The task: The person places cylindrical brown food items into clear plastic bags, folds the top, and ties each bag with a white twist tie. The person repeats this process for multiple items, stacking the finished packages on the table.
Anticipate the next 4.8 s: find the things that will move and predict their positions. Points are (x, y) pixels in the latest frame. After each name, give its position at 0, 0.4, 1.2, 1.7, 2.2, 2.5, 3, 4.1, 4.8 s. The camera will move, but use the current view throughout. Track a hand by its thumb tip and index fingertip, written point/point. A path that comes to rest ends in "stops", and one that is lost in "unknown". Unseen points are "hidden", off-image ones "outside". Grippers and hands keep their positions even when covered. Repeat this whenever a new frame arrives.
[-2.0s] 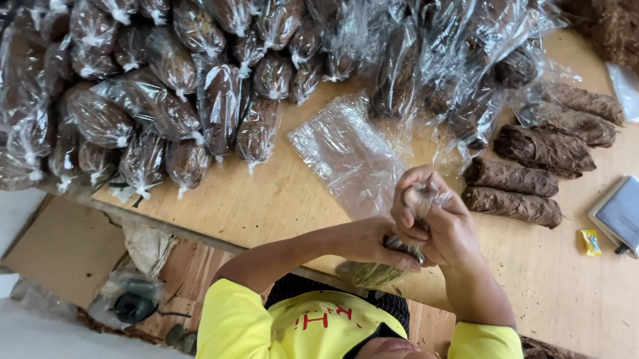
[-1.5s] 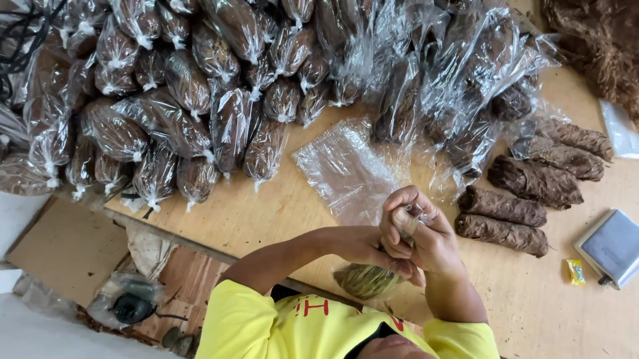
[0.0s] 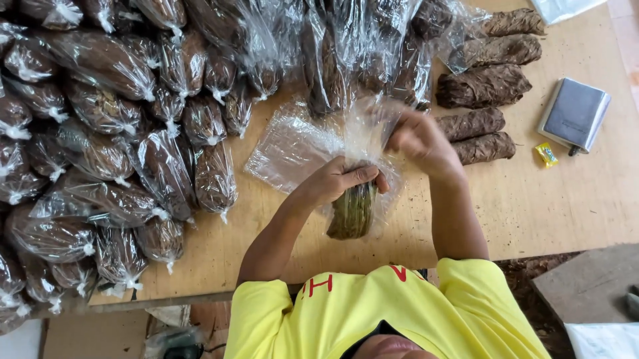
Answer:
greenish-brown leaf roll in clear bag: (353, 204) (365, 214) (353, 209) (354, 211) (358, 207) (359, 201) (349, 212) (295, 213) (269, 216)
left hand: (375, 173)/(384, 190) (396, 217)/(401, 191) (371, 164)/(368, 192) (381, 188)/(387, 182) (387, 178)/(394, 184) (386, 171)/(390, 179) (379, 168)/(372, 191) (382, 222)/(364, 211) (353, 212)/(355, 202)
right hand: (392, 140)/(376, 130) (366, 178)/(369, 169) (405, 134)/(381, 110) (370, 118)/(363, 136) (363, 127)/(364, 145) (368, 111)/(333, 125) (451, 70)/(424, 81) (399, 206)/(374, 199) (385, 211)/(372, 200)

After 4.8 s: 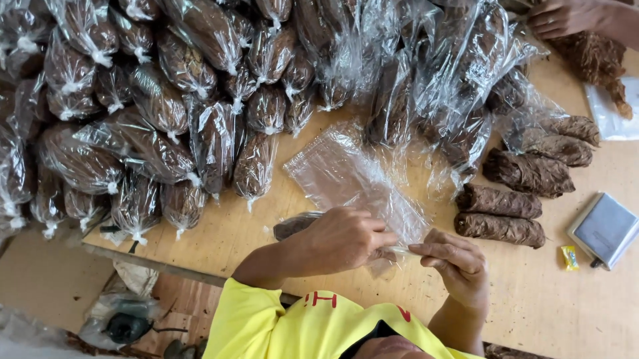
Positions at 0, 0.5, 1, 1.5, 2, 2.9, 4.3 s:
greenish-brown leaf roll in clear bag: (305, 226) (381, 213) (391, 201) (382, 272) (448, 192) (413, 258) (394, 208)
left hand: (387, 252)/(390, 243) (402, 242)/(402, 222) (386, 225)/(399, 207) (405, 261)/(412, 257) (422, 203)/(412, 193) (416, 231)/(415, 227) (403, 188)/(409, 187)
right hand: (422, 263)/(414, 248) (439, 250)/(434, 240) (428, 239)/(436, 234) (441, 246)/(442, 248) (407, 209)/(411, 210) (417, 220)/(423, 217) (413, 202)/(419, 198)

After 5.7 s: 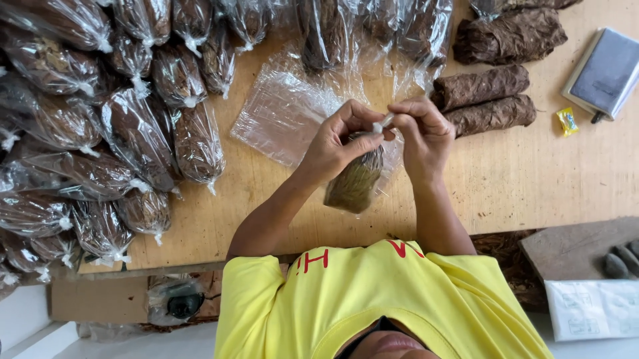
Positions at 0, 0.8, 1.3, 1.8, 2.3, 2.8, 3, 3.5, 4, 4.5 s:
greenish-brown leaf roll in clear bag: (356, 175) (349, 155) (353, 155) (346, 108) (369, 107) (382, 104) (382, 106) (382, 113) (367, 125) outside
left hand: (384, 140)/(382, 116) (323, 86)/(305, 62) (339, 104)/(327, 57) (314, 86)/(276, 33) (345, 103)/(332, 58) (345, 120)/(343, 74) (341, 122)/(343, 87) (347, 134)/(350, 88) (323, 139)/(336, 108) (107, 25)/(80, 17)
right hand: (390, 117)/(389, 106) (348, 162)/(352, 122) (352, 158)/(353, 122) (405, 121)/(390, 100) (429, 102)/(421, 105) (409, 113)/(441, 87) (414, 114)/(435, 90) (408, 129)/(423, 112) (445, 105)/(439, 110) (416, 116)/(410, 112)

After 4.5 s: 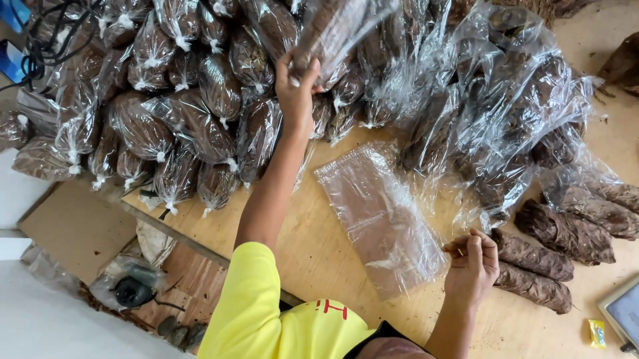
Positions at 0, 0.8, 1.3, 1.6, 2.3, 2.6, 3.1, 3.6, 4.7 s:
stack of empty clear plastic bags: (379, 219) (382, 209) (384, 206) (387, 207) (390, 208) (388, 215) (388, 211) (388, 211) (380, 209)
dark brown leaf roll in clear bag: (433, 130) (433, 130) (433, 130) (433, 130) (433, 130) (433, 130) (433, 130) (442, 137) (428, 152)
left hand: (317, 66)/(303, 53) (369, 119)/(362, 92) (405, 194)/(407, 167) (403, 192)/(405, 167) (415, 190)/(430, 167) (424, 181)/(431, 167) (482, 202)/(495, 202) (425, 174)/(427, 170) (401, 220)/(402, 187)
right hand: (474, 238)/(471, 232) (404, 236)/(405, 230) (371, 244)/(376, 226) (372, 241)/(377, 227) (383, 237)/(382, 231) (443, 234)/(445, 226) (457, 228)/(466, 220) (474, 206)/(482, 198) (413, 257)/(416, 258)

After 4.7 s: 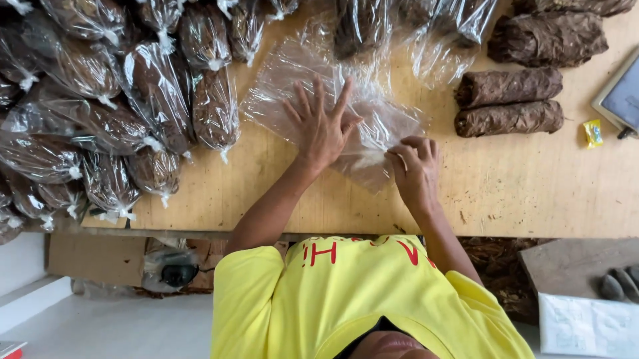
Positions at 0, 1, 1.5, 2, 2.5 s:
dark brown leaf roll in clear bag: (361, 22) (361, 22) (362, 18) (366, 28) (371, 35)
left hand: (363, 119)/(349, 80) (322, 67)/(334, 59) (334, 42)/(322, 28) (370, 67)/(356, 41) (373, 78)/(373, 71)
right hand: (388, 153)/(392, 152) (404, 78)/(388, 61) (390, 32)/(385, 27) (430, 91)/(425, 83) (398, 78)/(393, 82)

